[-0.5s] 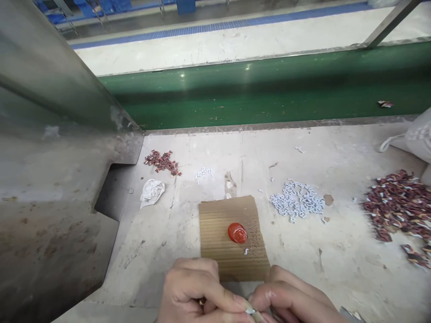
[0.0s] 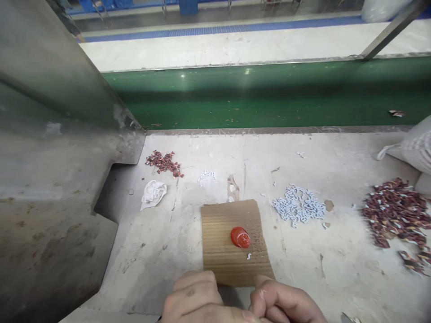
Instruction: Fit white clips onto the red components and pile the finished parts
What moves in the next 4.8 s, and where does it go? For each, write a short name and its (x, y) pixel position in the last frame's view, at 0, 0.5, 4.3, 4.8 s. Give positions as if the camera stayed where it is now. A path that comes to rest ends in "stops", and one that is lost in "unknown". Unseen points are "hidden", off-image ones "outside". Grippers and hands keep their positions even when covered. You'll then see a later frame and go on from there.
small white clip: (254, 271) (249, 244) hidden hidden

